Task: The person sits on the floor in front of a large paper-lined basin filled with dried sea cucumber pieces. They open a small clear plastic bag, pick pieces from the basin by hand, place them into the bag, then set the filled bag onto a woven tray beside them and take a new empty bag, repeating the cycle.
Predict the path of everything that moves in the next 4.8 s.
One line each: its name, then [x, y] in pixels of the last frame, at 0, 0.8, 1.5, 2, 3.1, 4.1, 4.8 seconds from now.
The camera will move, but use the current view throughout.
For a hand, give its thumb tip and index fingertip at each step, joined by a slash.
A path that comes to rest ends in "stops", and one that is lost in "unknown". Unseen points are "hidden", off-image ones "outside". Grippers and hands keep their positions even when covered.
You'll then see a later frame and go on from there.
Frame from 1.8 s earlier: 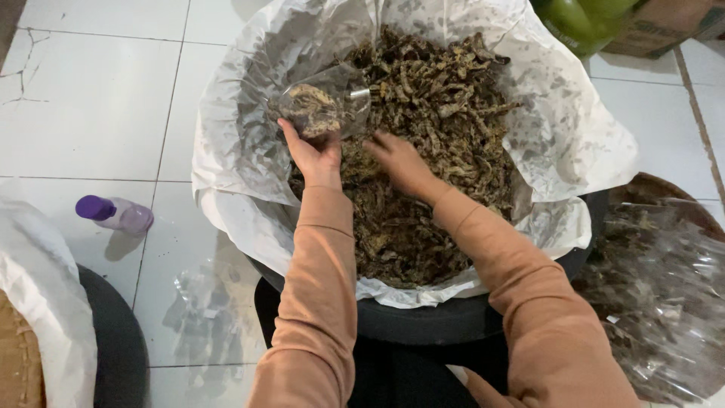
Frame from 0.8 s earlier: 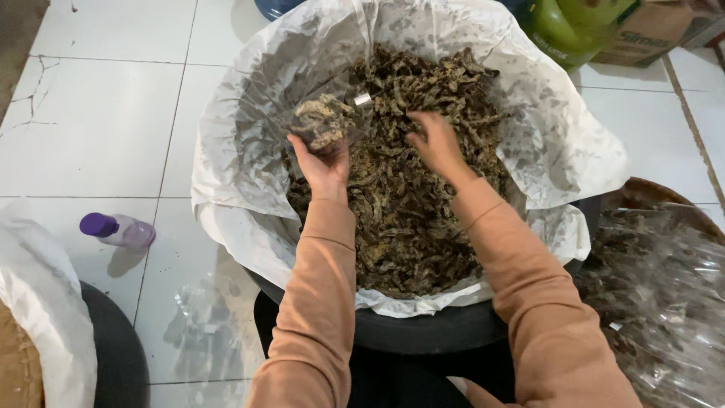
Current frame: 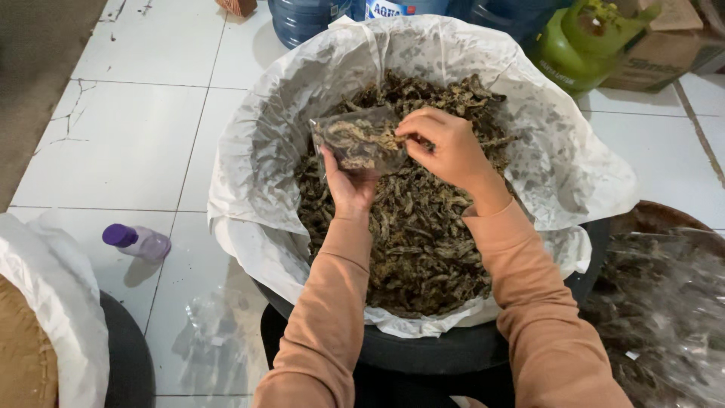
small clear plastic bag: [357, 141] [595, 215] [653, 243] hidden hidden hidden hidden
small clear plastic bag: hidden hidden hidden hidden [353, 137] [406, 168] [398, 128]
left hand: [321, 149]/[344, 131] [531, 280]/[533, 246] [406, 206]/[403, 172] [252, 310]/[240, 302] [314, 124]/[311, 120] [384, 137]/[369, 149] [421, 166]/[419, 128]
right hand: [409, 140]/[404, 131] [593, 270]/[614, 229] [652, 246]/[693, 223] [535, 208]/[568, 170] [432, 151]/[435, 134] [463, 151]/[467, 136] [431, 168]/[425, 134]

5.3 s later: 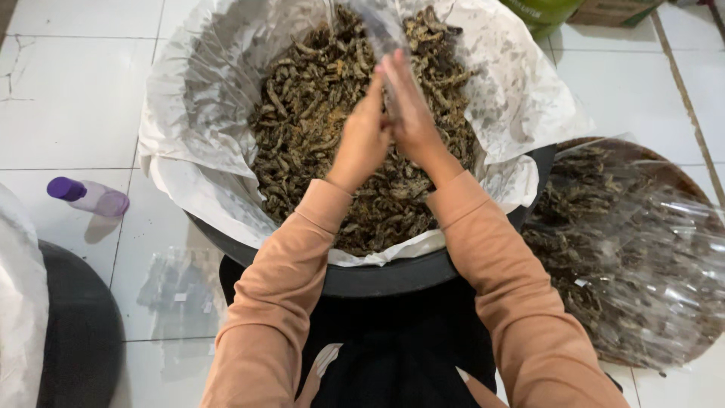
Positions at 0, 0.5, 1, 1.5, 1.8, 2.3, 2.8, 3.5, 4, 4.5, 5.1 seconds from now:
small clear plastic bag: [385, 51] [366, 130] [313, 101] [333, 106] [345, 109] [349, 112] [362, 112] [332, 91] [355, 101] [346, 116] [311, 79]
dried sea cucumber pieces: hidden hidden [409, 188] [419, 89] [403, 91] [398, 89] [375, 123] [334, 106] hidden hidden hidden
dried sea cucumber pieces: hidden hidden hidden hidden hidden hidden hidden [410, 126] [408, 88] [363, 117] hidden
left hand: [387, 126]/[375, 65] [347, 90]/[327, 70] [246, 87]/[270, 99] [269, 89]/[296, 101] [285, 92]/[326, 100] [288, 106]/[324, 110] [293, 107]/[331, 112] [261, 108]/[301, 97] [285, 107]/[325, 108] [290, 105]/[326, 103] [247, 103]/[293, 77]
right hand: [390, 103]/[390, 56] [350, 143]/[342, 97] [414, 195]/[379, 147] [417, 99]/[418, 81] [405, 104]/[407, 87] [400, 94]/[409, 79] [409, 79]/[409, 73] [405, 138]/[400, 130] [400, 91]/[407, 87] [367, 126]/[369, 104] [378, 187]/[321, 137]

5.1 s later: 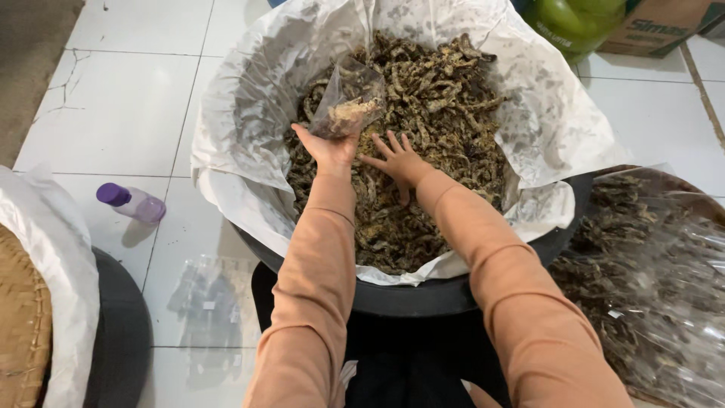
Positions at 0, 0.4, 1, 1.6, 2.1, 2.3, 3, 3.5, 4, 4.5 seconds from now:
small clear plastic bag: [348, 100] [336, 98] [348, 97] [381, 116] [381, 116] [375, 111] [374, 114] [363, 113] [355, 110] [368, 100]
dried sea cucumber pieces: hidden hidden [423, 110] [428, 93] [416, 90] [444, 72] [410, 82] [402, 91] hidden hidden
left hand: [287, 120]/[330, 97] [274, 118]/[309, 94] [286, 124]/[319, 101] [323, 121]/[353, 120] [321, 128]/[359, 123] [310, 137]/[347, 121] [313, 132]/[352, 113] [306, 133]/[336, 111] [297, 120]/[328, 94] [331, 91]/[354, 83]
right hand: [406, 206]/[353, 155] [413, 182]/[378, 156] [415, 121]/[412, 107] [417, 110]/[418, 82] [415, 106]/[412, 96] [423, 100]/[417, 91] [412, 109]/[401, 90] [402, 119]/[402, 109] [399, 108]/[405, 98] [386, 119]/[388, 111]

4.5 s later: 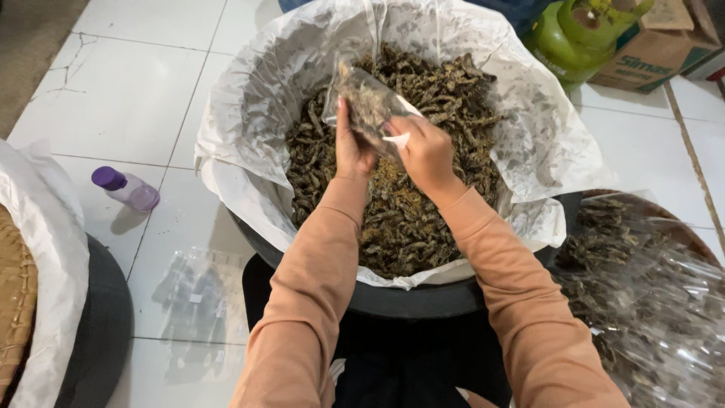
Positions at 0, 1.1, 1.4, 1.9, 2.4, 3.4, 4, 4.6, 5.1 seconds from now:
small clear plastic bag: [372, 109] [337, 110] [356, 115] [378, 114] [350, 108] [378, 114] [479, 160] [616, 370] [610, 361]
dried sea cucumber pieces: hidden [391, 122] [411, 115] [400, 120] hidden hidden hidden hidden hidden
left hand: [337, 97]/[358, 93] [296, 109]/[312, 97] [316, 109]/[333, 98] [349, 110]/[366, 104] [320, 107]/[334, 99] [363, 111]/[374, 106] [476, 185]/[497, 191] [240, 208]/[235, 192] [293, 246]/[282, 243]
right hand: [388, 128]/[391, 120] [376, 128]/[382, 111] [413, 122]/[402, 101] [410, 114]/[406, 101] [393, 169]/[411, 154] [411, 115]/[416, 114] [500, 228]/[518, 174] [626, 403]/[597, 352] [636, 399]/[640, 404]

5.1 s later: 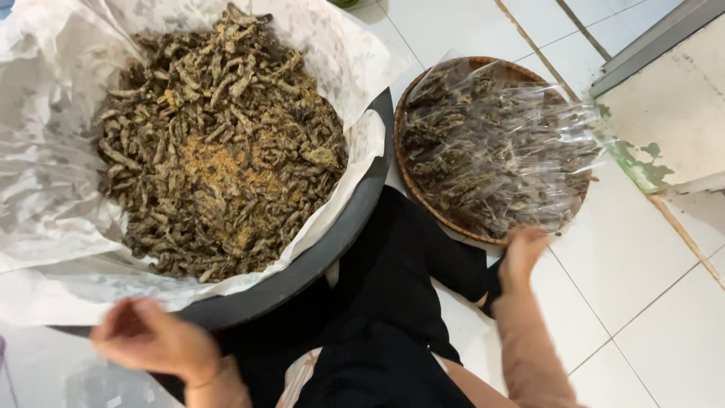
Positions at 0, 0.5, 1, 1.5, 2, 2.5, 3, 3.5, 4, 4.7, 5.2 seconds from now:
dark woven tray of filled bags: [494, 151] [492, 136] [503, 75] [523, 27] [517, 30] [524, 25] outside outside stops
left hand: [142, 298]/[123, 304] [449, 206]/[432, 178] [458, 136]/[443, 115] [438, 170]/[430, 147] [451, 169]/[444, 145] [439, 192]/[432, 170] [437, 195]/[430, 174] [438, 177]/[425, 158] [443, 157]/[421, 137] [435, 151]/[430, 152] [347, 167]/[342, 156]
right hand: [526, 220]/[530, 223] [481, 217]/[483, 212] [496, 145]/[497, 139] [531, 96]/[550, 101] [460, 92]/[457, 70] [492, 108]/[472, 96] [513, 9]/outside [603, 18]/outside unknown

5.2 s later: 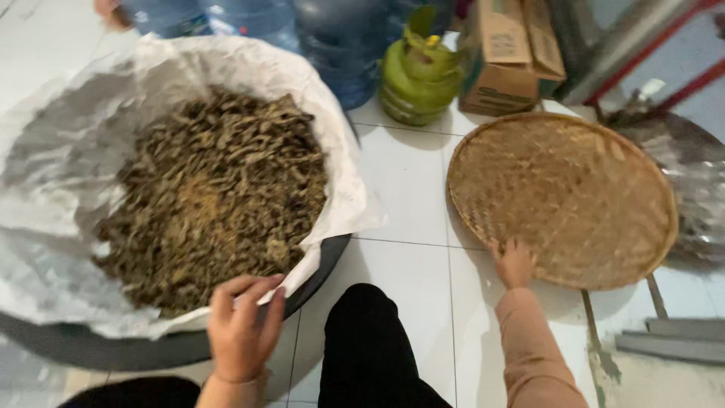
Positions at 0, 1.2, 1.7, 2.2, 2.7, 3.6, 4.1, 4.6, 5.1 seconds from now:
small clear plastic bag: hidden hidden hidden [15, 392] outside [236, 170] [186, 200] [194, 192] [213, 191]
light brown woven bamboo tray: [562, 198] [456, 328] stops
left hand: [276, 290]/[269, 282] [125, 356]/[103, 338] [120, 377]/[85, 360] outside outside [248, 221]/[229, 172] [147, 172]/[179, 154] [136, 180]/[163, 176] [154, 183]/[188, 181]

